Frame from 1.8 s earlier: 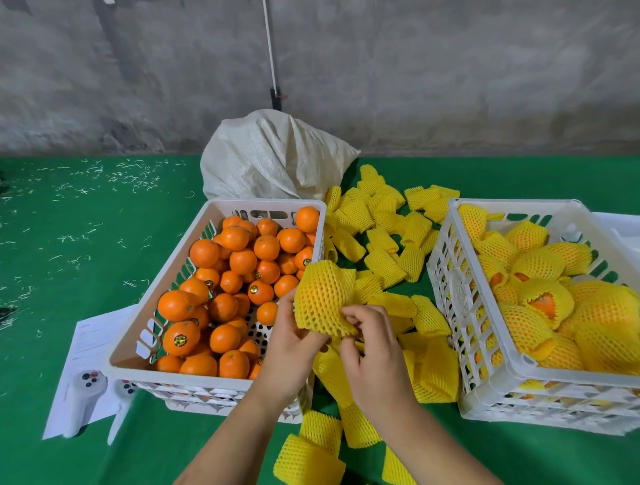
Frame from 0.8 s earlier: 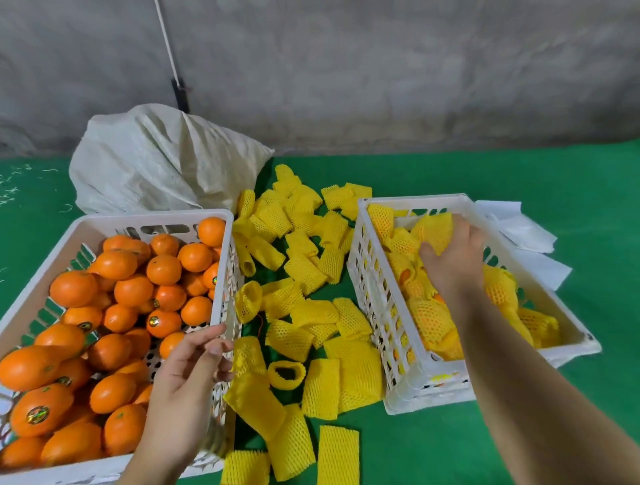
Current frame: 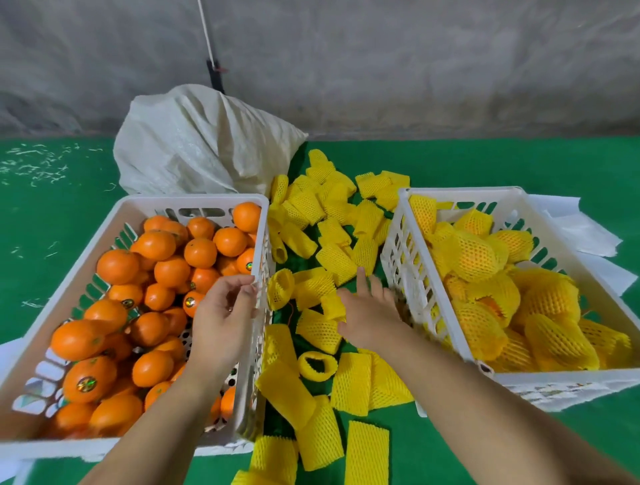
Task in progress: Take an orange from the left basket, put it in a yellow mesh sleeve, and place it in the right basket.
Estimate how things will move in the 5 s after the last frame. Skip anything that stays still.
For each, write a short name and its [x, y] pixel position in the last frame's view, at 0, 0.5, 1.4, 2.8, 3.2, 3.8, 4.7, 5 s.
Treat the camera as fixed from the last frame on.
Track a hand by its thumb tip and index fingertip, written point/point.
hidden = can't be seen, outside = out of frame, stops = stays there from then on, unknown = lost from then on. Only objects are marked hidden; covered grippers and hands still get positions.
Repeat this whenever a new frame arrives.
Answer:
orange: [207, 329] [207, 329] hidden [262, 348] [286, 347] [293, 338] [344, 359] [468, 265]
yellow mesh sleeve: hidden hidden [284, 333] [297, 318] [302, 311] [298, 312] [344, 350] [464, 259]
left hand: [245, 283]/[251, 278] [230, 377]/[218, 357] [230, 348]/[219, 319] [290, 345]/[259, 311] [301, 349]/[285, 315] [291, 347]/[282, 310] [312, 373]/[325, 359] [300, 339]/[311, 330]
right hand: [341, 320]/[341, 290] [350, 318]/[350, 307] [312, 309]/[302, 296] [304, 348]/[299, 340] [321, 338]/[312, 326] [330, 337]/[317, 326] [351, 324]/[368, 303] [446, 259]/[473, 236]

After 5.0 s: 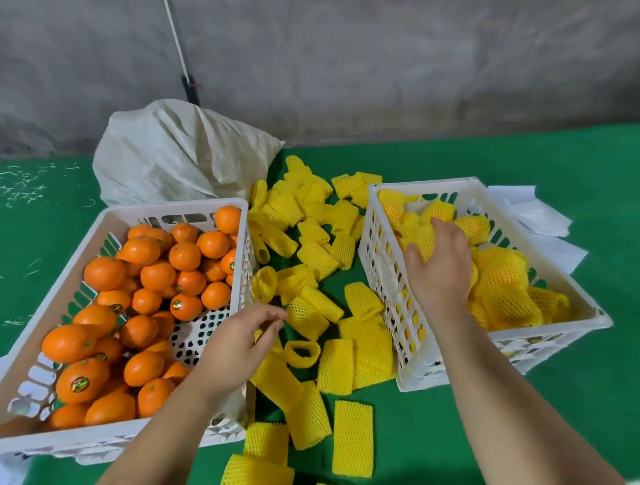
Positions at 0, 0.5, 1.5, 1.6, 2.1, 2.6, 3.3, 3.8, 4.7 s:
orange: [425, 245] [427, 265] stops
yellow mesh sleeve: [422, 240] [425, 262] stops
orange: [215, 295] [215, 295] [215, 295] [214, 290] [239, 290] [223, 326] hidden hidden [331, 223]
yellow mesh sleeve: [363, 299] [363, 299] [293, 300] [291, 294] [273, 272] [270, 285] [53, 111] [58, 183] [329, 231]
left hand: [281, 323]/[291, 314] [270, 315]/[279, 307] [222, 327]/[222, 294] [227, 309]/[213, 285] [272, 326]/[278, 285] [280, 335]/[258, 288] [229, 267]/[154, 140] [237, 264]/[151, 198] [309, 291]/[314, 228]
right hand: [407, 242]/[429, 220] [347, 298]/[354, 275] [311, 308]/[307, 297] [313, 293]/[307, 297] [276, 312]/[288, 288] [295, 301]/[289, 282] [261, 231]/[247, 197] [254, 252]/[245, 190] [299, 263]/[330, 219]

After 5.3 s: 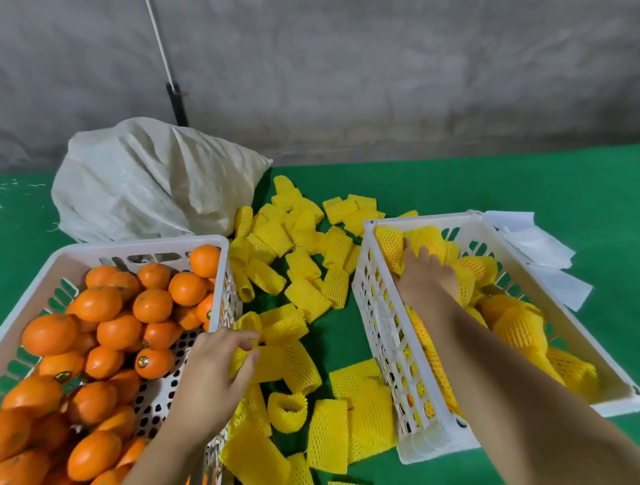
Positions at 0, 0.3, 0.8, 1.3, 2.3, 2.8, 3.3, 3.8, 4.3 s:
orange with sticker: [206, 310] [206, 310] [206, 310] [207, 340] outside outside outside [175, 471] outside
yellow mesh sleeve: [264, 364] [264, 364] [258, 366] [263, 365] [255, 398] [265, 429] [193, 475] [184, 466] outside
left hand: [259, 352]/[263, 338] [250, 345]/[256, 340] [209, 385]/[203, 352] [216, 336]/[216, 291] outside/[262, 431] outside/[281, 420] [202, 451]/[177, 389] [194, 442]/[180, 421] [235, 458]/[186, 399]
right hand: [388, 268]/[416, 241] [389, 248]/[397, 235] [291, 402]/[280, 387] [281, 360]/[271, 341] [262, 398]/[286, 363] [287, 401]/[287, 375] [241, 477]/[225, 447] [234, 479]/[219, 465] outside/[240, 451]

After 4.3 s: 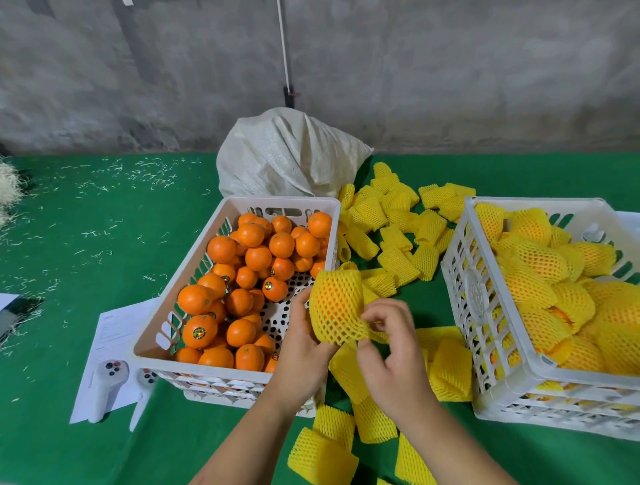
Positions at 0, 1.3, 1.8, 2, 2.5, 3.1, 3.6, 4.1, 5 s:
orange with sticker: [337, 308] [590, 264] [599, 276] stops
yellow mesh sleeve: [338, 305] [587, 259] [597, 272] stops
orange: [264, 344] [264, 344] [264, 344] [264, 344] hidden hidden [348, 324] [339, 346] [354, 322]
yellow mesh sleeve: [406, 378] [406, 378] [406, 378] [400, 392] [356, 299] [370, 316] [373, 298] [366, 305] [351, 293]
left hand: [351, 331]/[322, 285] [373, 341]/[372, 328] [367, 340]/[369, 327] [359, 329]/[363, 317] [281, 337]/[281, 328] [273, 335]/[278, 312] [364, 341]/[358, 300] [354, 356]/[348, 321] [356, 316]/[368, 310]
right hand: [361, 338]/[361, 316] [567, 278]/[603, 257] [397, 349]/[400, 303] [404, 379]/[393, 349] [380, 307]/[374, 285] [392, 311]/[383, 305] [385, 300]/[404, 287] [380, 329]/[384, 313] [382, 334]/[377, 315]

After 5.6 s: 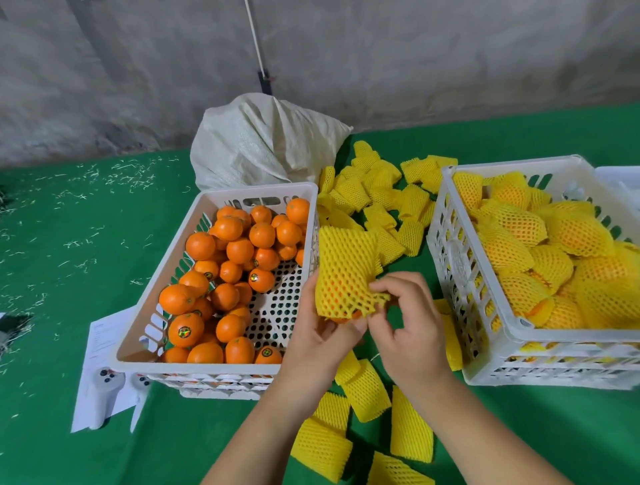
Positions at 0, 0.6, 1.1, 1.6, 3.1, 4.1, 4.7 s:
orange: [344, 299] [337, 286] [374, 286] [554, 265] hidden hidden [560, 281]
yellow mesh sleeve: [347, 272] [337, 279] [374, 280] [551, 259] hidden hidden [559, 277]
orange with sticker: [261, 279] [261, 279] [261, 279] [261, 279] [261, 279] [278, 267] [329, 298]
yellow mesh sleeve: [441, 337] [441, 337] [441, 337] [441, 337] [376, 308] [323, 264] [357, 242]
left hand: [359, 313]/[344, 269] [339, 301]/[323, 270] [376, 321]/[357, 269] [365, 316]/[370, 300] [279, 292]/[270, 268] [292, 267]/[278, 254] [347, 312]/[343, 270]
right hand: [379, 299]/[376, 280] [364, 300]/[359, 289] [366, 266]/[386, 245] [528, 273]/[565, 242] [386, 306]/[387, 277] [303, 283]/[306, 279] [356, 263]/[362, 252]

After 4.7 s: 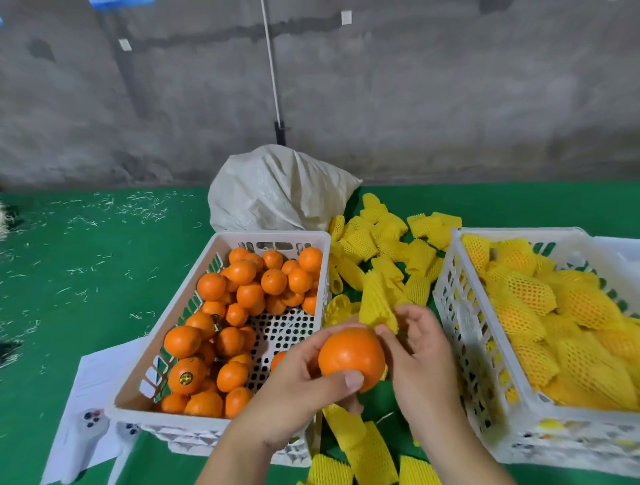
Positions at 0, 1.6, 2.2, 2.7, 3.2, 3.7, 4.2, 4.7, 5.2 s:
orange with sticker: [352, 359] [483, 335] [606, 317] [563, 296] [579, 297] [557, 258] [550, 256] stops
yellow mesh sleeve: [377, 302] [483, 320] [606, 310] [557, 287] [576, 293] [555, 254] stops
yellow mesh sleeve: [432, 421] [432, 421] [432, 421] [432, 421] [432, 421] [432, 421] [432, 421] [432, 421] [414, 410]
left hand: [372, 377]/[364, 330] [539, 390]/[497, 337] [619, 349]/[594, 280] [554, 308]/[561, 292] [552, 311]/[558, 280] [546, 298]/[536, 268] [526, 292]/[526, 281] [336, 312]/[340, 308] [263, 390]/[293, 356]
right hand: [376, 323]/[383, 313] [574, 371]/[553, 349] outside/[638, 281] [603, 261]/[573, 268] [610, 276]/[624, 263] [542, 265]/[550, 239] [543, 274]/[539, 252] [395, 354]/[393, 338] [424, 417]/[420, 402]

